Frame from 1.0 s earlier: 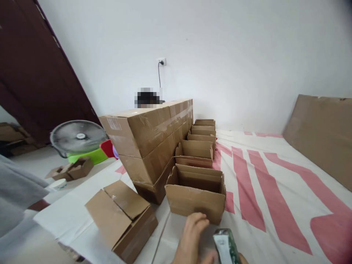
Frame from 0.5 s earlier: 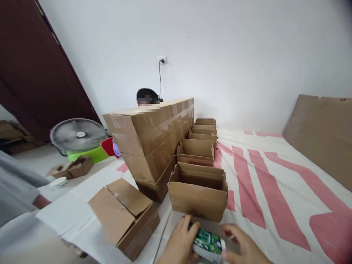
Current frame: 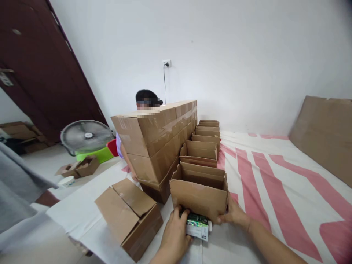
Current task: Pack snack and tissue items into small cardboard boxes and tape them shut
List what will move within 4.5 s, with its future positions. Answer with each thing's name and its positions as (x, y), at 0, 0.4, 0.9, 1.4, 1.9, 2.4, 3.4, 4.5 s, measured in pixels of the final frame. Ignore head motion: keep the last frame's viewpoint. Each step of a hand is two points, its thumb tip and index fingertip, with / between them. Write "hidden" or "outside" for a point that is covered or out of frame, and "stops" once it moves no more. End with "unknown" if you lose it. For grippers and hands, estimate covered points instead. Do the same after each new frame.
green and white carton: (197, 227) (200, 217) (199, 209) (193, 207) (188, 206) stops
small open cardboard box: (201, 190) (200, 187) (199, 181) (197, 179) stops
small taped cardboard box: (129, 216) (129, 216) (129, 216) (129, 216) (129, 216) (136, 234) outside outside
left hand: (185, 240)/(190, 211) (189, 228)/(192, 203) (188, 219)/(191, 197) (183, 218)/(183, 195) (159, 213)/(163, 199) (129, 197)/(125, 195) (192, 237)/(199, 222) (188, 245)/(198, 226)

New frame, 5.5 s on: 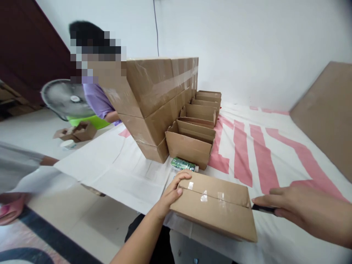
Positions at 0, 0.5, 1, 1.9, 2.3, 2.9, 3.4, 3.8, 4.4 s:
small taped cardboard box: (215, 205) (215, 204) (213, 208) (217, 204) (218, 203) (226, 225) (224, 220) (223, 216) (223, 211)
left hand: (182, 189)/(190, 177) (181, 189)/(191, 177) (182, 189)/(192, 179) (180, 194)/(185, 170) (186, 208)/(185, 194) (184, 241)/(219, 234) (181, 216)/(187, 213) (181, 216)/(187, 213) (188, 214)/(185, 209)

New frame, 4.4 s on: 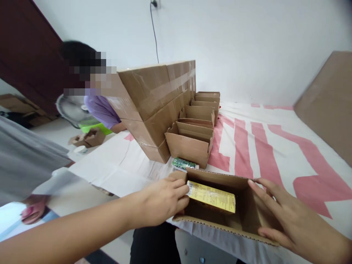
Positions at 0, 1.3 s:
small taped cardboard box: (219, 205) (218, 195)
yellow snack box: (211, 197) (227, 123)
left hand: (185, 209)/(183, 204) (209, 123)/(202, 107)
right hand: (258, 221)/(250, 184) (240, 135)/(239, 130)

